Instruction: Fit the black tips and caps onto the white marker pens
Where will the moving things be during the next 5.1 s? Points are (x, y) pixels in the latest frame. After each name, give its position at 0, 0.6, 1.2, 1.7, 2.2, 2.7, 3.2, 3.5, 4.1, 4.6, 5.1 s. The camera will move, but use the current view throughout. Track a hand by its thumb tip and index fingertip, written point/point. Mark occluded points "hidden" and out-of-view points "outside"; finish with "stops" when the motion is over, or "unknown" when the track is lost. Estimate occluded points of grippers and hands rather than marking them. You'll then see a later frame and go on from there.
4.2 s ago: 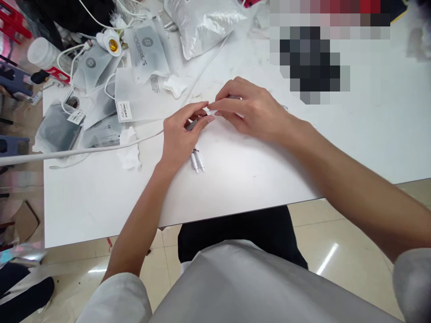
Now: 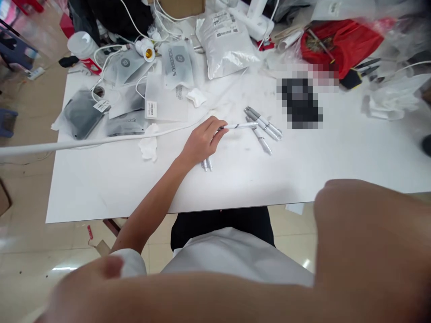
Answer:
white pen with grey grip: (233, 127) (230, 126) (226, 125) (226, 126) (223, 128) (225, 129) (225, 127) (225, 129) (223, 115) (222, 115) (224, 109)

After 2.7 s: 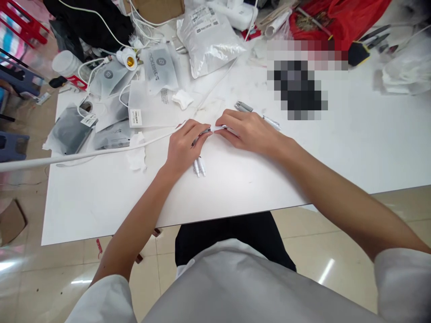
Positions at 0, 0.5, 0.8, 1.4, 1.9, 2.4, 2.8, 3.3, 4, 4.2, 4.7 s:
white pen with grey grip: (216, 128) (216, 126) (216, 126) (208, 109) (203, 111) (208, 103) (210, 103) (210, 101) (213, 103) (216, 105) (256, 96)
left hand: (211, 133)/(211, 128) (211, 133)/(211, 127) (209, 133)/(211, 126) (201, 124)/(201, 123) (200, 123)/(198, 120) (200, 121)/(201, 116) (199, 121)/(201, 118) (197, 121)/(200, 118) (197, 122)/(201, 119) (203, 124)/(202, 118) (191, 117)/(196, 113)
right hand: (220, 131)/(216, 128) (218, 131)/(215, 127) (217, 132)/(214, 127) (219, 97)/(215, 95) (208, 90)/(217, 97) (219, 81)/(219, 87) (222, 77)/(223, 86) (224, 72)/(227, 87) (226, 71)/(236, 92) (236, 60)/(237, 88) (290, 30)/(270, 81)

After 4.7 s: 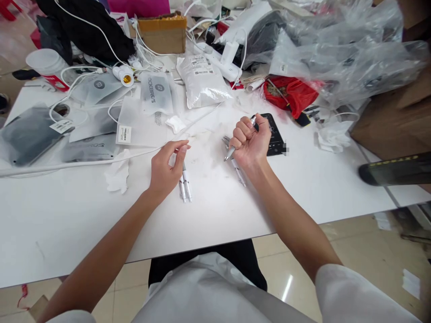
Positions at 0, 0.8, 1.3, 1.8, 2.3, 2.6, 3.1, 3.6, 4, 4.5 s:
white pen with grey grip: (241, 139) (190, 180) (190, 185) stops
white pen with black refill: hidden (237, 154) (234, 154) (231, 154) (205, 148) (244, 133) (227, 132) (207, 153) (203, 154) (202, 156)
grey pen grip section: hidden (226, 144) (226, 144) (224, 148) (190, 142) (233, 121) (216, 122) (195, 152) (192, 155) (189, 160)
left hand: (186, 148)/(190, 145) (193, 154)/(195, 149) (193, 160)/(199, 154) (194, 159)/(199, 153) (187, 162)/(200, 150) (186, 162)/(200, 148) (191, 159)/(198, 143) (189, 153)/(192, 157) (196, 157)/(197, 149) (198, 158)/(200, 155)
right hand: (267, 103)/(252, 130) (193, 200)/(187, 182) (238, 150)/(250, 133) (226, 160)/(230, 162) (201, 147)/(203, 144) (235, 129)/(237, 131) (224, 132)/(222, 133) (202, 156)/(203, 155) stops

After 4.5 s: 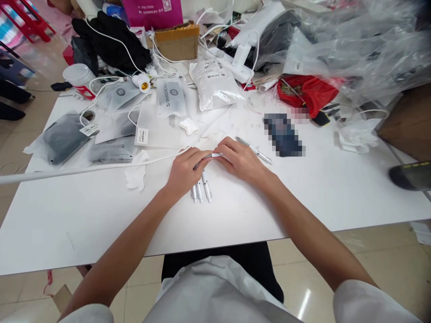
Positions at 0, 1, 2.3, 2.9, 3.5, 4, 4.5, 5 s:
white pen with black refill: (215, 155) (211, 142) (210, 144) (213, 146) (215, 152) (217, 151) (223, 146) (236, 135)
grey pen grip section: (203, 160) (194, 150) (193, 154) (195, 156) hidden hidden (199, 156) (194, 151)
left hand: (211, 158)/(213, 155) (199, 150)/(203, 148) (202, 151)/(206, 153) (204, 154)/(205, 151) (209, 158)/(210, 155) (204, 151)/(205, 159) (207, 154)/(210, 152) (201, 150)/(205, 146)
right hand: (215, 157)/(213, 154) (234, 134)/(239, 124) (264, 134)/(290, 126) (228, 146)/(238, 123) (221, 153)/(216, 153) (223, 152)/(217, 151) (226, 149)/(214, 148) (238, 139)/(233, 139)

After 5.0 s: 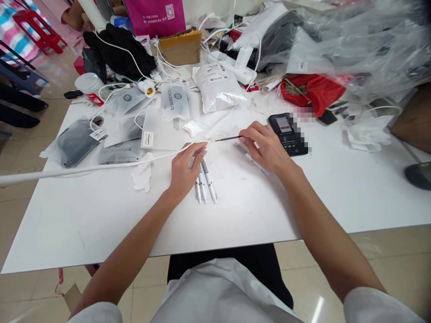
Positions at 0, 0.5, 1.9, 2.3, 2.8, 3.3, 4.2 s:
white pen with black refill: (240, 136) (240, 136) (227, 145) (217, 156) (218, 154) (223, 153) (236, 137)
grey pen grip section: (198, 153) (194, 160) (200, 150) (197, 162) hidden hidden (186, 149)
left hand: (205, 152)/(209, 147) (206, 154)/(210, 150) (207, 150)/(204, 149) (212, 155)/(208, 155) (212, 153)/(215, 153) (215, 156)/(213, 152) (199, 147)/(199, 141)
right hand: (242, 139)/(237, 140) (243, 139)/(237, 140) (228, 149)/(223, 149) (218, 159)/(211, 156) (221, 156)/(216, 152) (223, 157)/(219, 151) (241, 140)/(235, 139)

